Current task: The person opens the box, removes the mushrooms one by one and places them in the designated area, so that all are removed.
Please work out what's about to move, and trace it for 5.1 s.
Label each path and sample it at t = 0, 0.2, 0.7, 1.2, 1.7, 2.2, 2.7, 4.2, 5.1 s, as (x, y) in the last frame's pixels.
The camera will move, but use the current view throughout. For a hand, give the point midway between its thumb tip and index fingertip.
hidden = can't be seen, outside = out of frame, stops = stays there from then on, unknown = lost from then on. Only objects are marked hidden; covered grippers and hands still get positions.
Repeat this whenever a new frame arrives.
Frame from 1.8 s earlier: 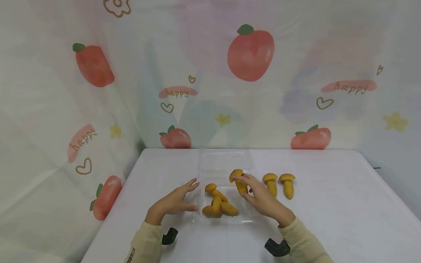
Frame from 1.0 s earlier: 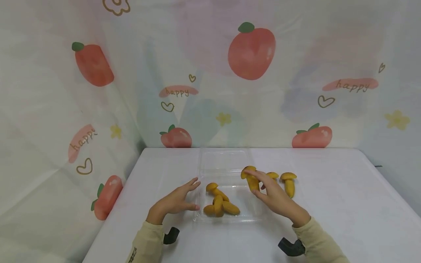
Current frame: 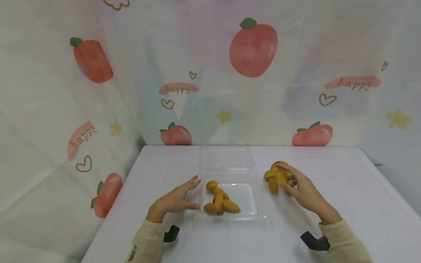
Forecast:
yellow-brown mushroom: (280, 172) (287, 171) (297, 170) (303, 175) (308, 183) stops
right hand: (285, 175) (290, 172) (301, 170) (307, 174) (313, 179) (311, 179) (311, 178) (289, 173) (237, 193)

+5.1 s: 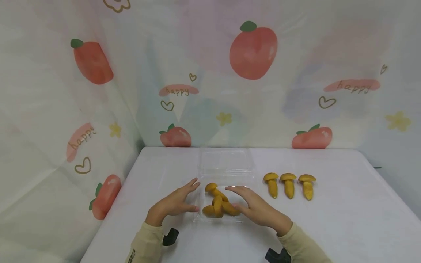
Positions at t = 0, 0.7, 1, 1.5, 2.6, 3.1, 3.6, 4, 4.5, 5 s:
yellow-brown mushroom: (226, 207) (224, 207) (224, 208) (223, 207) (227, 206) (231, 193) (242, 190) (253, 188) (267, 182) (281, 178)
right hand: (236, 196) (230, 203) (229, 203) (229, 203) (231, 202) (237, 192) (247, 189) (258, 187) (273, 181) (287, 177)

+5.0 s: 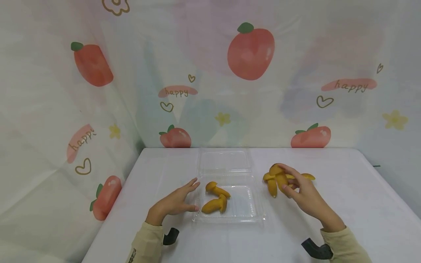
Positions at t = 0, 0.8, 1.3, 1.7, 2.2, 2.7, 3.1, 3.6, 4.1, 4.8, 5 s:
yellow-brown mushroom: (280, 177) (301, 174) (313, 173) (318, 176) (327, 179) (328, 184) (327, 185) (325, 186) stops
right hand: (286, 175) (307, 172) (319, 172) (325, 174) (334, 176) (337, 181) (336, 182) (335, 182) (335, 182) (338, 174) (334, 172)

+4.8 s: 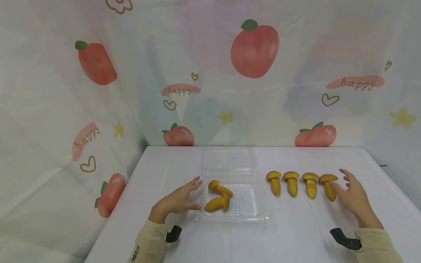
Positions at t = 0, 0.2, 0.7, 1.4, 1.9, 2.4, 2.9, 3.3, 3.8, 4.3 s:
right hand: (343, 173) (338, 171) (320, 171) (293, 175) (278, 180) (263, 183) (248, 187) (239, 191) (233, 196) (229, 197)

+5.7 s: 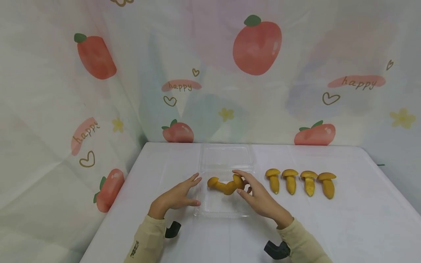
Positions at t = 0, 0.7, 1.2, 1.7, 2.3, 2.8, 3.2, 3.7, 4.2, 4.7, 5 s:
yellow-brown mushroom: (233, 185) (245, 179) (248, 181) (252, 178) (275, 178) (301, 173) (327, 172) (349, 175) (350, 186) stops
right hand: (242, 181) (246, 176) (246, 178) (256, 172) (279, 174) (306, 170) (331, 167) (354, 170) (359, 181) stops

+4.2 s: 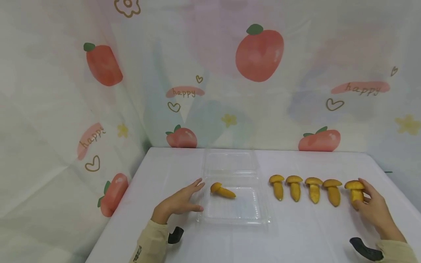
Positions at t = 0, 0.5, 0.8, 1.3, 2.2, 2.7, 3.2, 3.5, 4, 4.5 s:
right hand: (365, 188) (365, 189) (365, 188) (365, 187) (372, 182) (354, 173) (327, 173) (313, 176) (285, 177) (259, 180)

